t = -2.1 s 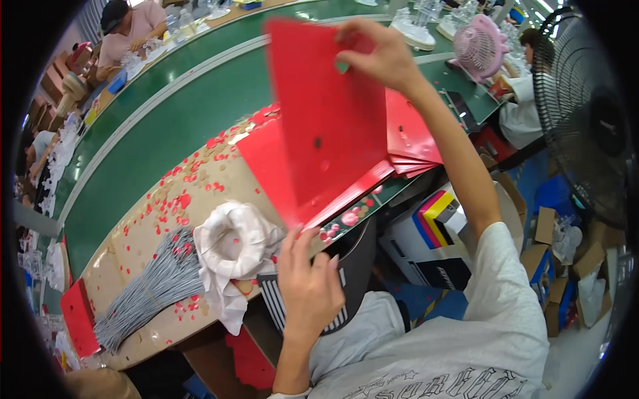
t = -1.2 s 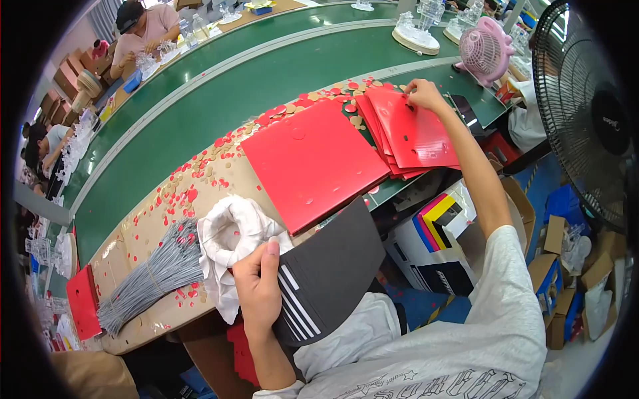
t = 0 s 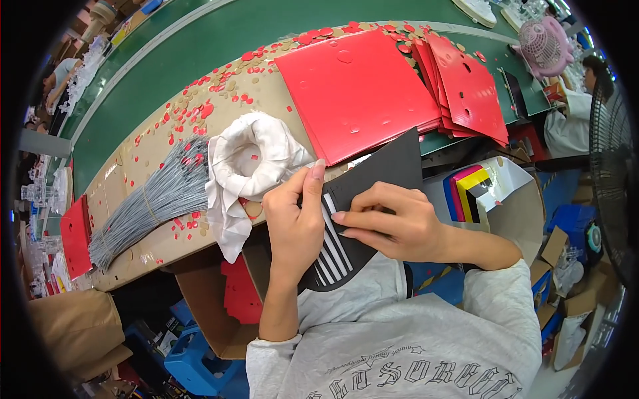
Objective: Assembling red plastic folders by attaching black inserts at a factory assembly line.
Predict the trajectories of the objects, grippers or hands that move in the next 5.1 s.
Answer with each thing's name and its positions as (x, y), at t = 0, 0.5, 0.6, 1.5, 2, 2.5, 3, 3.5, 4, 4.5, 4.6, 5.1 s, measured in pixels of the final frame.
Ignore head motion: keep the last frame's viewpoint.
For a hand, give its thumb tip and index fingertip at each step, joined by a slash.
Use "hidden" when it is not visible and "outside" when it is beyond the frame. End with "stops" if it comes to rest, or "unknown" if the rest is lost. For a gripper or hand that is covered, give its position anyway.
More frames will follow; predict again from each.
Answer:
red punched sheet: (355, 92) (355, 92) (355, 92) (355, 92) (355, 92) (355, 92) (355, 92) (355, 92) (354, 91) (359, 77) (364, 58) (468, 81)
black foam adhesive pad sheet: (364, 204) (372, 199) (372, 199) (372, 199) (372, 199) (372, 199) (372, 199) (372, 199) (372, 199) (372, 199) (372, 199) (371, 230)
small black foam pad: hidden (356, 114) (344, 104) (339, 114) (340, 114) (340, 114) (340, 114) (340, 114) (343, 113) (345, 109) (347, 85) (460, 80)
left hand: (316, 166)/(320, 182) (357, 184)/(346, 186) (365, 176)/(351, 178) (371, 166)/(355, 171) (373, 171)/(355, 170) (371, 169)/(357, 171) (373, 171)/(358, 174) (371, 169)/(358, 173) (371, 168)/(358, 172) (368, 172)/(358, 175) (364, 180)/(355, 183) (327, 186)/(326, 194)
right hand: (351, 231)/(350, 221) (364, 120)/(367, 111) (351, 104)/(354, 99) (339, 113)/(344, 111) (349, 85)/(346, 64) (341, 84)/(340, 59) (336, 78)/(333, 50) (338, 61)/(338, 38) (351, 55)/(334, 37) (359, 29)/(361, 17) (386, 6)/outside (472, 51)/(470, 44)

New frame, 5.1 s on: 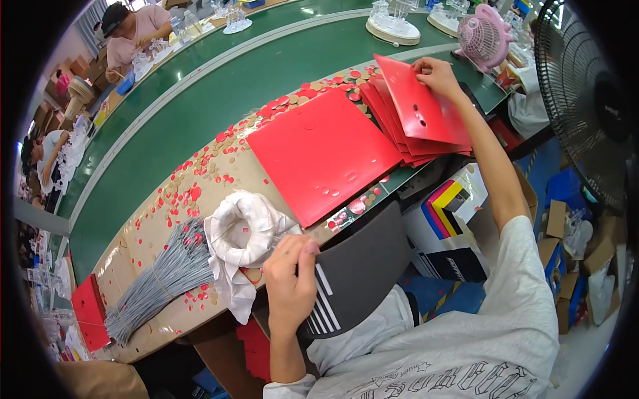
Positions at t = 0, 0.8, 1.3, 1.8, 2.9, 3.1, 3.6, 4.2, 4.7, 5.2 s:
black foam adhesive pad sheet: (354, 271) (344, 241) (351, 236) (355, 240) stops
small black foam pad: (415, 107) (418, 121) stops
small black foam pad: hidden hidden hidden (341, 273) (308, 174) stops
left hand: (311, 243)/(313, 249) (301, 218)/(302, 247) (299, 216)/(307, 246) (302, 229)/(308, 253) (348, 222)/(334, 228) (348, 221)/(334, 227) (353, 223)/(335, 224) (354, 220)/(337, 222) (355, 219)/(340, 218) (351, 215)/(337, 219)
right hand: (419, 74)/(416, 68) (343, 278)/(336, 270) (346, 274)/(349, 266) (348, 281)/(348, 271) (310, 174)/(315, 171) (309, 175)/(311, 171) (314, 147)/(310, 122) (307, 144)/(299, 115) (310, 111)/(301, 94) (312, 105)/(301, 83)

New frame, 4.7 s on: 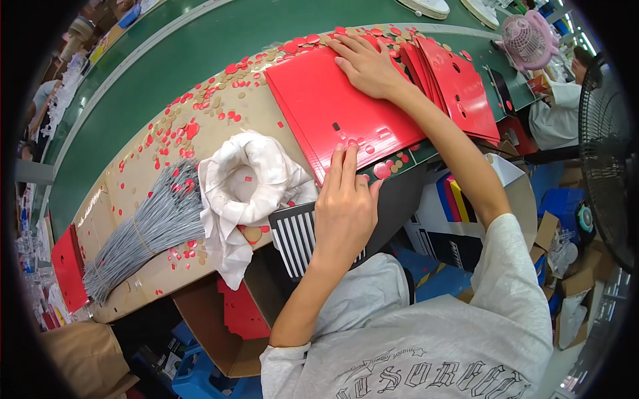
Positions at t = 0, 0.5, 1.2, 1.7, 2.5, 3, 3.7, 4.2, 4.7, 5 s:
red punched sheet: (337, 102) (350, 94) (492, 40) (453, 93) (460, 91) stops
black foam adhesive pad sheet: (376, 211) (376, 211) (381, 244) (368, 242) (369, 217) (354, 217) (365, 217) stops
small black foam pad: (335, 126) (335, 126) (416, 105) (451, 99) (458, 98) stops
small black foam pad: hidden hidden hidden hidden hidden (347, 266) (324, 122) (326, 126) stops
left hand: (372, 185)/(354, 182) (369, 180)/(351, 181) (354, 231)/(344, 236) (324, 212)/(329, 215) (325, 201)/(327, 233) (298, 198)/(315, 223) (355, 187)/(343, 188) stops
right hand: (336, 58)/(328, 38) (343, 51)/(335, 26) (464, 14)/outside (449, 57)/(448, 33) (372, 268)/(369, 261) (356, 270)/(355, 265) (328, 123)/(331, 121) (328, 124)/(330, 122) (334, 99)/(330, 86) (335, 80)/(325, 59)

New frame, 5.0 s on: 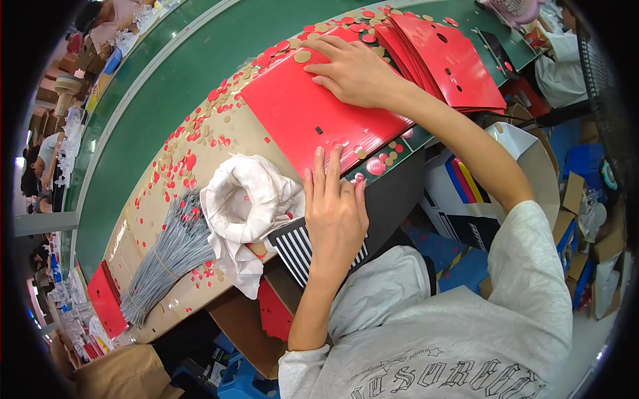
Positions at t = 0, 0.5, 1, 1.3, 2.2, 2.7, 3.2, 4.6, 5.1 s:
red punched sheet: (321, 103) (321, 103) (321, 103) (328, 102) (373, 35) (446, 66) (455, 62) stops
black foam adhesive pad sheet: (372, 209) (372, 209) (372, 209) (372, 209) (372, 209) (375, 240) (358, 228) (379, 212) (379, 212)
small black foam pad: (318, 130) (318, 130) (318, 130) (318, 130) (353, 63) (450, 74) (459, 76) stops
left hand: (359, 183)/(346, 187) (359, 183)/(347, 190) (362, 184)/(349, 189) (361, 181)/(348, 187) (363, 205)/(353, 213) (328, 217)/(332, 225) (301, 188)/(308, 218) (352, 194)/(344, 200) (346, 176)/(337, 183)
right hand: (318, 80)/(303, 61) (309, 73)/(296, 53) (308, 69)/(295, 53) (309, 59)/(294, 42) outside (445, 35)/(437, 26) (380, 243)/(355, 232) (321, 123)/(323, 118) (312, 124)/(315, 119)

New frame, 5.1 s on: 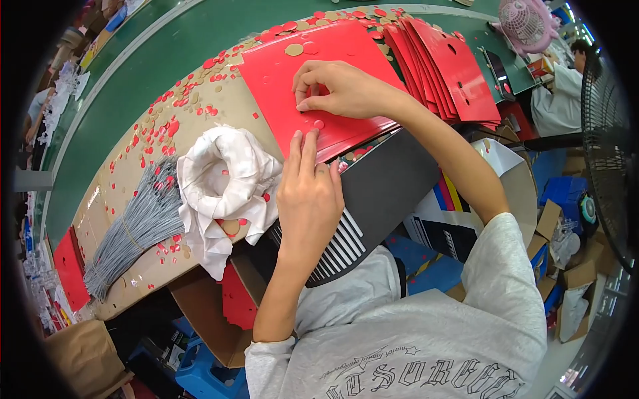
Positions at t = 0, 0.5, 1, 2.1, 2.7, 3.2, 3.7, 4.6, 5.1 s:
red punched sheet: (315, 88) (315, 88) (315, 88) (315, 88) (328, 73) (476, 30) (457, 71) stops
black foam adhesive pad sheet: (361, 204) (361, 204) (361, 204) (361, 204) (361, 204) (358, 232) (339, 220) (335, 192) (331, 192)
small black foam pad: (301, 110) (298, 107) (298, 107) (298, 107) (302, 107) hidden hidden hidden (454, 77)
left hand: (330, 164)/(319, 171) (334, 164)/(317, 166) (333, 163)/(320, 170) (338, 162)/(324, 168) (337, 164)/(323, 171) (323, 209)/(310, 222) (285, 175)/(283, 204) (253, 177)/(289, 192) (240, 164)/(274, 176)
right hand: (303, 106)/(307, 102) (306, 97)/(304, 76) (311, 75)/(314, 52) (319, 44)/(314, 21) (322, 29)/(319, 11) outside (420, 38)/(407, 19) (349, 260)/(348, 257) (339, 260)/(335, 253)

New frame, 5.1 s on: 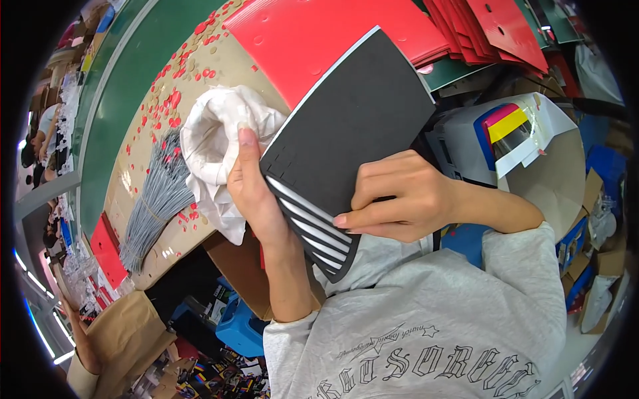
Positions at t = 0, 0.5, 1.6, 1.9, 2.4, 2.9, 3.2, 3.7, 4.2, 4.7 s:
black foam adhesive pad sheet: (347, 145) (360, 150) (379, 152) stops
small black foam pad: hidden (356, 236) (312, 59) (313, 61) (319, 59) hidden hidden hidden hidden hidden
left hand: (231, 128)/(272, 136) (258, 140)/(286, 155) (370, 117)/(337, 119) (374, 119)/(339, 117) (378, 118)/(346, 118) (398, 114)/(367, 95) (397, 103)/(371, 97) (398, 96)/(370, 89) (395, 85)/(367, 77) (388, 89)/(365, 78)
right hand: (356, 225)/(347, 219) (362, 231)/(363, 223) (310, 55)/(317, 48) (310, 58)/(316, 50) (318, 24)/outside (334, 25)/outside (327, 4)/outside (342, 3)/outside (337, 3)/outside outside

